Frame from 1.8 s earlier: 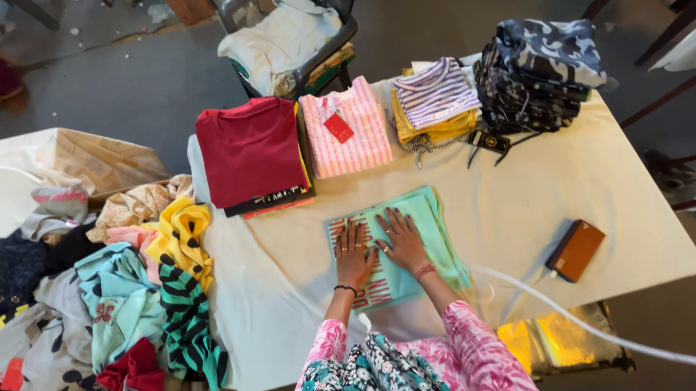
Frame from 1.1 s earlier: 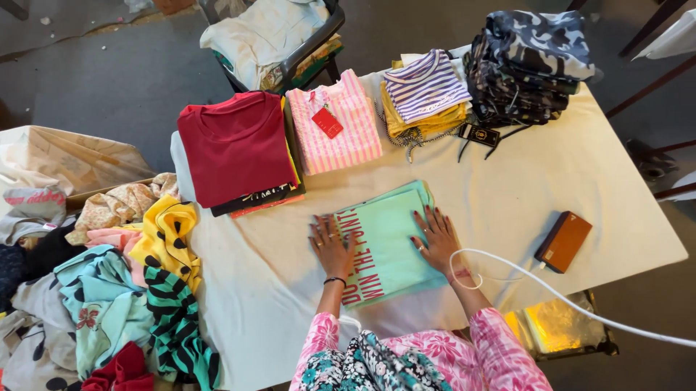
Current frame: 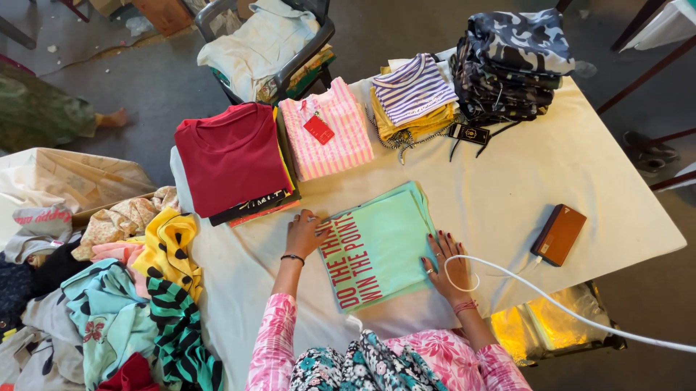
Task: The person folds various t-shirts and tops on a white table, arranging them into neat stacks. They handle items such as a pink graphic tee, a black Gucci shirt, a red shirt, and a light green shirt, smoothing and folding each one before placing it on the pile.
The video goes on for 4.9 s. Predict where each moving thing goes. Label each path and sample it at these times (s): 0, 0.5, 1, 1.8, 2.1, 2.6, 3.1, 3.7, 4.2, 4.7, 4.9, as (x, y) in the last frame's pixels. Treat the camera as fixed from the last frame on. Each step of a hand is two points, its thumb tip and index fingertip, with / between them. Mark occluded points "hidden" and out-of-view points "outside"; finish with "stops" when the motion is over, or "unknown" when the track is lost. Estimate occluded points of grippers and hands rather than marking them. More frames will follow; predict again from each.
light green printed t-shirt: (376, 245) (380, 244) (380, 246) (391, 248) (403, 282) (368, 259) (365, 253) (364, 269) (363, 266) (359, 268) (358, 268)
left hand: (327, 234)/(321, 222) (346, 239)/(329, 223) (366, 295)/(347, 269) (414, 265)/(415, 247) (385, 303)/(400, 282) (317, 279)/(318, 272) (337, 283)/(330, 282) (325, 296)/(328, 304) (333, 291)/(335, 294) (332, 273)/(330, 266) (331, 280)/(329, 271)
right hand: (425, 258)/(431, 234) (424, 257)/(432, 234) (428, 260)/(450, 243) (429, 253)/(426, 241) (431, 253)/(425, 242) (416, 250)/(410, 250) (407, 268)/(408, 259) (407, 284)/(404, 290) (406, 274)/(407, 280) (392, 260)/(396, 255) (389, 262)/(394, 256)

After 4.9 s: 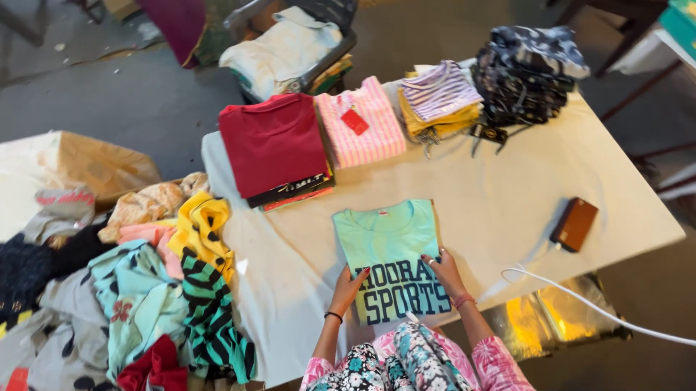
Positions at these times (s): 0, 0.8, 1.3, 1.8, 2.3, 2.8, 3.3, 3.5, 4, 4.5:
light green printed t-shirt: (393, 261) (484, 244) (550, 163) (523, 170) (520, 167) (513, 167) (514, 180) (518, 177) (519, 171) (521, 178)
brown power bank: (574, 224) (574, 224) (574, 224) (574, 224) (582, 207) (608, 218) stops
left hand: (368, 271)/(364, 264) (446, 238)/(448, 235) (516, 163)/(515, 160) (491, 209)/(488, 212) (488, 211)/(487, 209) (481, 209)/(479, 205) (489, 218)/(485, 227) (492, 221)/(488, 229) (496, 218)/(490, 222) (498, 217)/(493, 222)
right hand: (423, 255)/(426, 251) (518, 231)/(509, 230) (601, 153)/(594, 151) (572, 185)/(568, 183) (568, 207)/(598, 189) (574, 180)/(602, 175) (560, 206)/(570, 204) (557, 201)/(575, 180) (557, 145)/(556, 149) (542, 148)/(547, 158)

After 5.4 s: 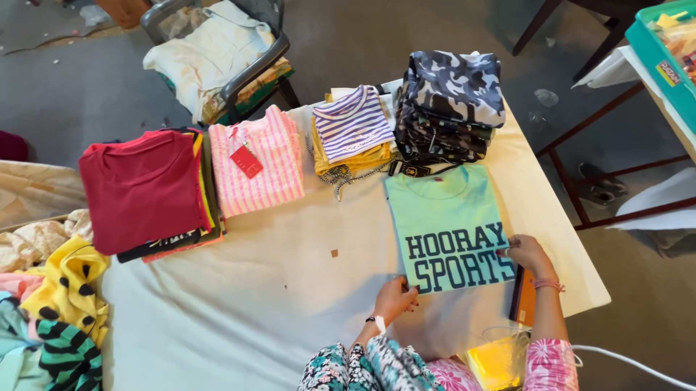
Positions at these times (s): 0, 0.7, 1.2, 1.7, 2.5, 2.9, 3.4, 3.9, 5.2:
purple and white striped top: (352, 123) (352, 128) (344, 121) (275, 105) (261, 157) (266, 130) (267, 157) stops
stack of folded yellow, white and black garments: (355, 159) (355, 159) (355, 159) (355, 159) (355, 159) (355, 159) (355, 159) (354, 130) (360, 123)
left hand: (417, 287)/(412, 294) (338, 303)/(318, 285) (341, 349)/(319, 329) (347, 355)/(326, 333) (254, 210)/(228, 181) (234, 134)/(238, 129) (246, 193)/(249, 178) (275, 266)/(257, 246) (274, 264)/(259, 245)
right hand: (502, 252)/(509, 248) (348, 168)/(342, 145) (363, 120)/(362, 120) (270, 103)/(270, 100) (282, 179)/(273, 169) (285, 125)/(273, 115) (302, 180)/(282, 167) (358, 162)/(349, 136) (358, 159)/(350, 136)

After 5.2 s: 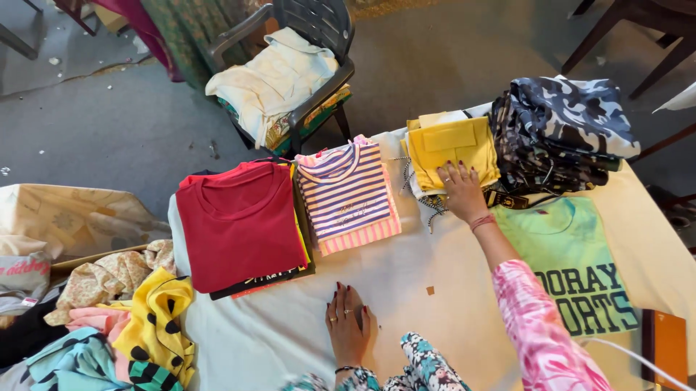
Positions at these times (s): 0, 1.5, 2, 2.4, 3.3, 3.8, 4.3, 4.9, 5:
stack of folded yellow, white and black garments: (450, 154) (440, 157) (457, 93) (437, 170) (440, 167) (442, 163) (449, 160) (437, 157) (436, 158)
left hand: (364, 309)/(347, 288) (364, 311)/(346, 290) (363, 310)/(345, 288) (364, 314)/(347, 292) (364, 310)/(346, 288) (365, 303)/(349, 282) (416, 151)/(399, 134) (415, 162)/(418, 155) (406, 151)/(409, 148)
right hand: (446, 192)/(439, 167) (445, 189)/(434, 171) (460, 119)/(464, 93) (441, 205)/(428, 185) (440, 197)/(430, 173) (434, 159)/(425, 148) (467, 188)/(456, 181) (450, 165)/(441, 153) (437, 157)/(426, 138)

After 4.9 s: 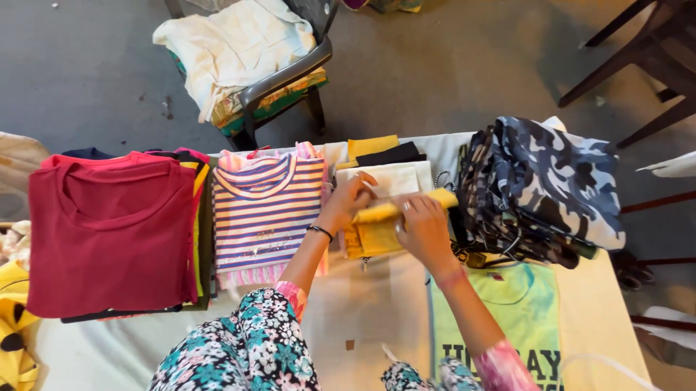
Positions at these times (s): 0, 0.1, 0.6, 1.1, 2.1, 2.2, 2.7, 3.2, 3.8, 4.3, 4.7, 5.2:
left hand: (367, 197)/(373, 189) (361, 181)/(365, 178) (367, 165)/(369, 154) (378, 162)/(371, 161) (386, 161)/(373, 152) (386, 166)/(381, 158) (369, 174)/(369, 164) (364, 161)/(360, 144) (374, 170)/(370, 155) (364, 151)/(351, 142) (380, 161)/(377, 148) (387, 191)/(376, 156)
right hand: (403, 217)/(395, 200) (392, 200)/(385, 175) (397, 227)/(389, 208) (402, 238)/(393, 218) (402, 239)/(396, 217) (401, 240)/(396, 218) (402, 235)/(396, 212) (395, 237)/(391, 207) (404, 239)/(393, 214) (392, 213)/(384, 181) (382, 204)/(396, 172) (375, 256)/(386, 220)

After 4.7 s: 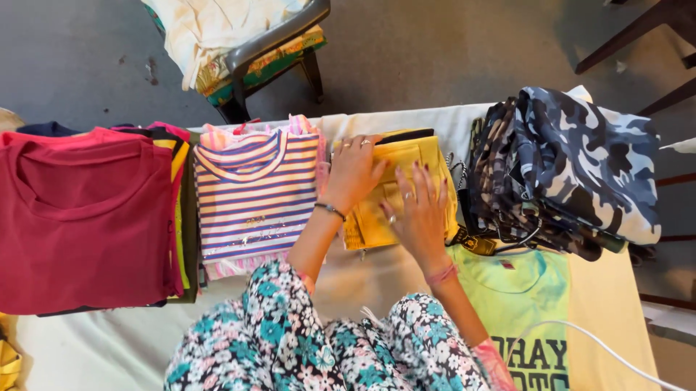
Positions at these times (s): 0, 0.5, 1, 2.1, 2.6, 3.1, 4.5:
stack of folded yellow, white and black garments: (397, 190) (395, 199) (396, 189) (392, 217) (403, 212) (406, 198) (406, 198)
left hand: (382, 155)/(379, 139) (389, 186)/(377, 146) (396, 180)/(376, 147) outside unknown
right hand: (383, 204)/(400, 169) (374, 263)/(387, 225) (404, 235)/(395, 203) (467, 274)/(464, 248) (391, 275)/(369, 260) (379, 288)/(375, 264) outside

